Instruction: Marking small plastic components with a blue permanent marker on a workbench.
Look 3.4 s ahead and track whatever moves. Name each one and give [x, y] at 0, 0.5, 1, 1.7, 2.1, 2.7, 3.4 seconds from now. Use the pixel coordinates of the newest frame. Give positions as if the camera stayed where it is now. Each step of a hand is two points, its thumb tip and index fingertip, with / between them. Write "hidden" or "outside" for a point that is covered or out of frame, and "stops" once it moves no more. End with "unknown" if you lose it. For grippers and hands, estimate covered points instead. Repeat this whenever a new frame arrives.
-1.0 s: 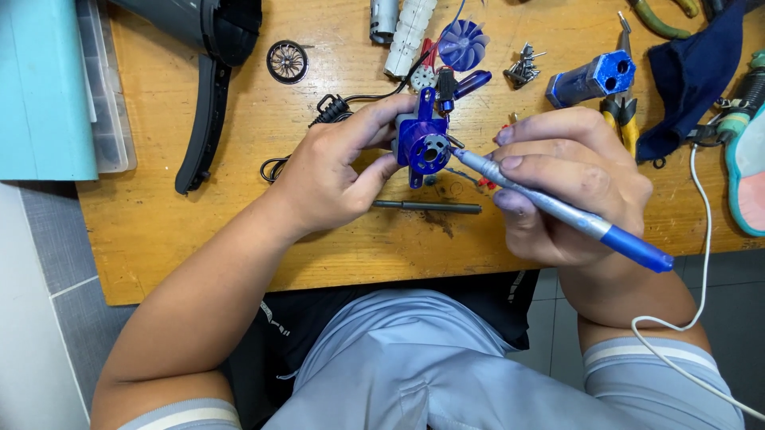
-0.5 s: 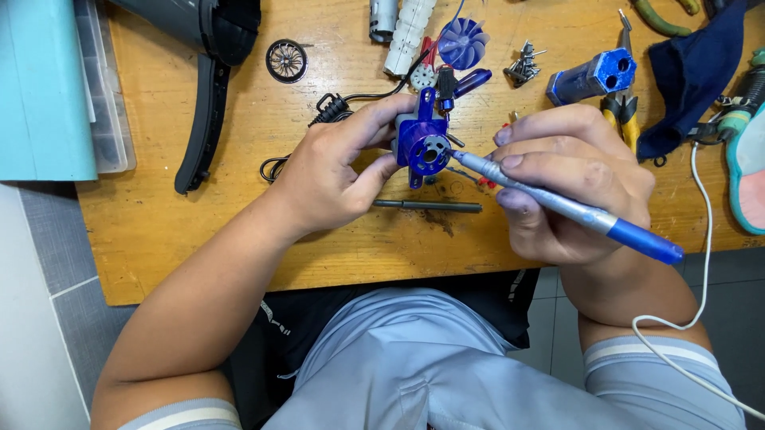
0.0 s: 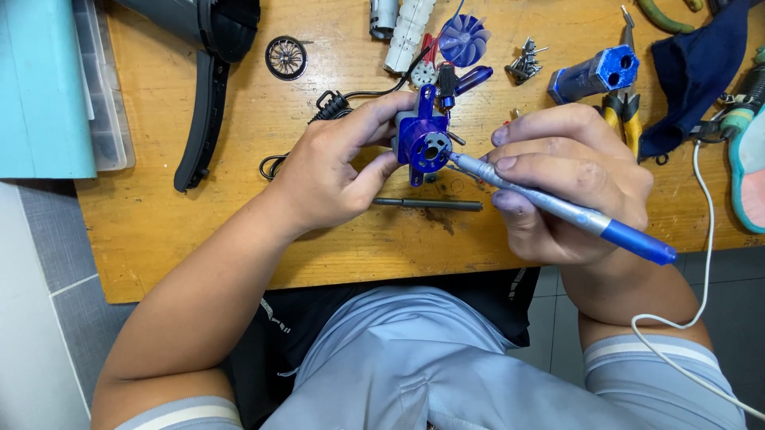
blue and silver permanent marker: [564, 208] [560, 202] [567, 197] [585, 198] [583, 197] [587, 199] [588, 203]
right hand: [498, 194]/[499, 169] [499, 190]/[499, 165] [513, 183]/[504, 162] [523, 187]/[516, 167] [520, 180]/[517, 161] [526, 187]/[515, 170] [525, 186]/[525, 168]

